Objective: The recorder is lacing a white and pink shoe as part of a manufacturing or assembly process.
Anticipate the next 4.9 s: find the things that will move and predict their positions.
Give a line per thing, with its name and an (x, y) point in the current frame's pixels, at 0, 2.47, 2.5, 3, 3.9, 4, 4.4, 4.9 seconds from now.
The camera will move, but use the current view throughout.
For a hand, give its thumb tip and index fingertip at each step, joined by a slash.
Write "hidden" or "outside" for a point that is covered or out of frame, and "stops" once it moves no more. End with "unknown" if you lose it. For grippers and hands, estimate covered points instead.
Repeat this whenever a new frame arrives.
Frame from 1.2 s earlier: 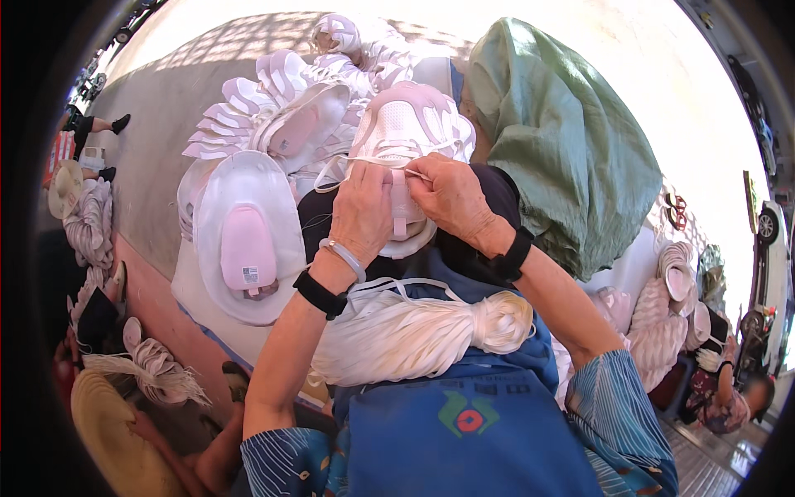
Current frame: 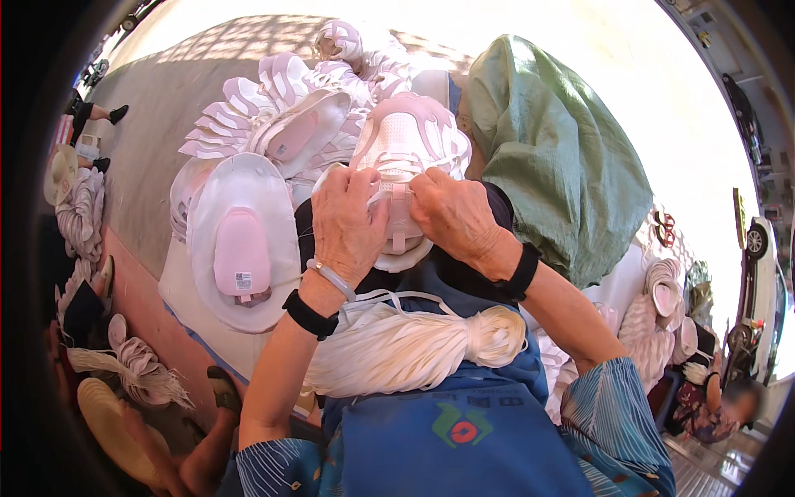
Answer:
right hand: (418, 201)/(426, 197) (407, 195)/(405, 192) (407, 196)/(406, 193) (409, 203)/(410, 195) (408, 195)/(406, 195) (407, 195)/(405, 198) (402, 193)/(403, 190) (416, 200)/(418, 198)

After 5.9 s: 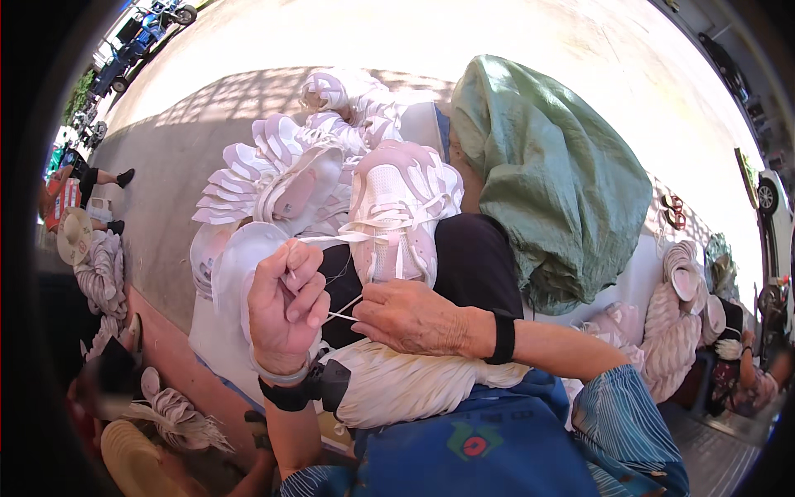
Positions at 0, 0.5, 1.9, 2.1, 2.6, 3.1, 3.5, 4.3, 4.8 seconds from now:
white flat shoelace: (370, 231) (398, 236) (397, 232) (394, 234) (386, 234) (386, 239) (392, 241) (403, 240) (401, 240)
left hand: (280, 243)/(285, 266) (108, 327)/(110, 334) (384, 250)/(375, 243) (362, 250)/(357, 244) (403, 299)/(402, 292) (394, 270)/(401, 278) (399, 273)/(403, 275) (385, 271)/(406, 268) (371, 256)/(363, 247)
right hand: (364, 333)/(367, 315) (593, 219)/(591, 252) (420, 225)/(420, 236) (426, 224)/(426, 227) (405, 241)/(409, 235) (410, 236)/(414, 232) (422, 251)/(421, 245) (432, 264)/(438, 247) (439, 262)/(439, 251)

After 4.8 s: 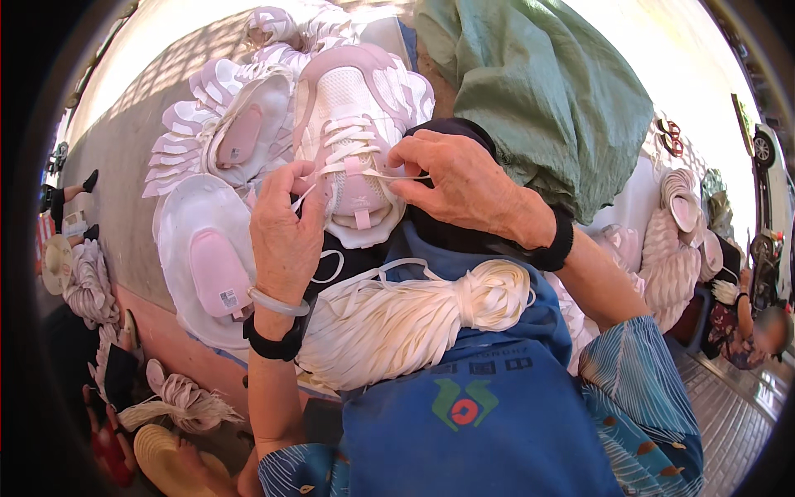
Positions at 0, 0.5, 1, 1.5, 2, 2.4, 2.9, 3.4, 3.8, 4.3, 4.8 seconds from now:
left hand: (319, 187)/(309, 178) (318, 185)/(312, 179) (298, 193)/(295, 188) (334, 182)/(326, 184) (343, 169)/(323, 184) (341, 168)/(322, 180) (337, 170)/(322, 182) (328, 171)/(316, 183) (329, 162)/(316, 168) (337, 182)/(346, 157) (334, 197)/(348, 166)
right hand: (404, 183)/(403, 170) (394, 190)/(399, 179) (408, 177)/(412, 166) (372, 163)/(381, 155) (392, 160)/(391, 155) (378, 166)/(383, 152) (385, 152)/(383, 165) (391, 149)/(397, 154) (373, 194)/(383, 168) (383, 202)/(380, 154) (385, 205)/(385, 156)

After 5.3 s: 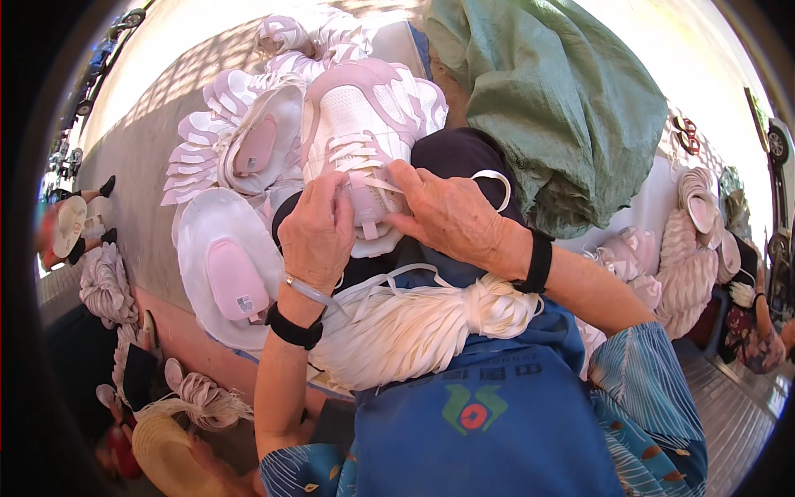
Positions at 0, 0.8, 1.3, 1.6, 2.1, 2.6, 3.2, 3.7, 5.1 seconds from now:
left hand: (341, 193)/(341, 174) (307, 206)/(301, 204) (339, 215)/(326, 210) (346, 218)/(325, 220) (325, 204)/(307, 207) (353, 209)/(363, 221) (347, 212)/(366, 220) (343, 210)/(367, 217) (319, 217)/(322, 205)
right hand: (397, 220)/(398, 175) (394, 217)/(387, 169) (432, 195)/(430, 187) (414, 201)/(429, 176) (397, 189)/(407, 173) (396, 192)/(409, 175) (409, 209)/(414, 179) (414, 205)/(412, 187) (459, 229)/(459, 221)

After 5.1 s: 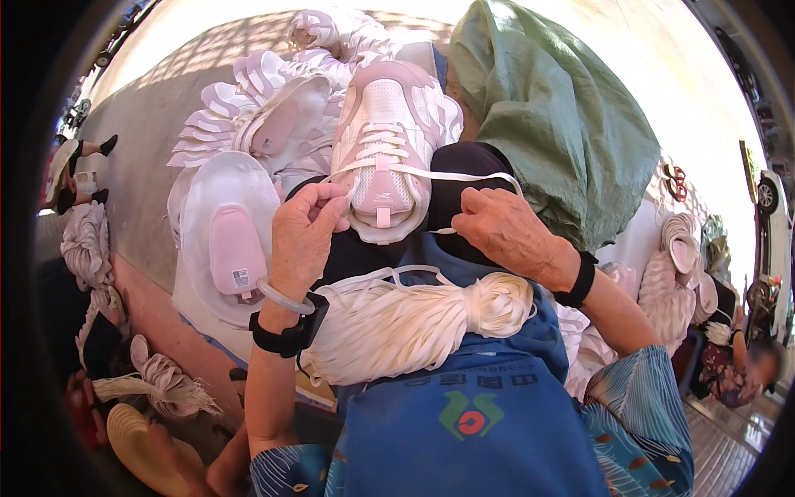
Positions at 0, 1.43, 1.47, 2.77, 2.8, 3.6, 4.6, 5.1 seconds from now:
left hand: (339, 198)/(342, 189) (339, 172)/(333, 167) (339, 171)/(333, 166) (356, 200)/(336, 170) (356, 198)/(336, 168) (337, 184)/(341, 161) (349, 179)/(356, 167) (347, 186)/(345, 168)
right hand: (466, 232)/(468, 225) (446, 196)/(453, 198) (447, 198)/(455, 200) (428, 173)/(431, 171) (428, 172)/(430, 170) (422, 173)/(426, 170) (416, 191)/(424, 180) (416, 194)/(412, 176)

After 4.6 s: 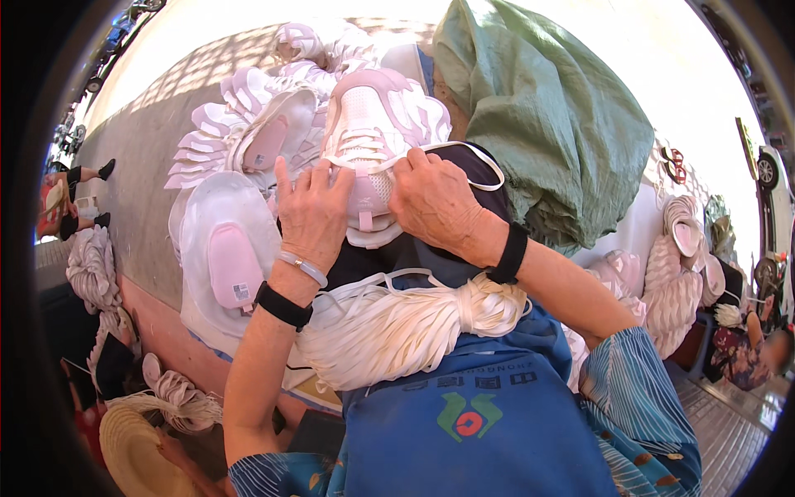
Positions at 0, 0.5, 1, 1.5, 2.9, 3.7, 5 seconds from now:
white flat shoelace: (366, 165) (369, 162) (357, 157) (359, 161) (373, 175) (366, 190) (368, 186)
left hand: (338, 190)/(344, 177) (336, 196)/(332, 179) (343, 198)/(330, 175) (341, 188)/(332, 168) (345, 224)/(345, 233) (331, 233)/(347, 247) (313, 210)/(310, 208)
right hand: (404, 196)/(412, 185) (404, 199)/(398, 182) (389, 194)/(388, 180) (352, 190)/(359, 185) (423, 407)/(430, 402) (456, 255)/(455, 269) (439, 234)/(445, 229)

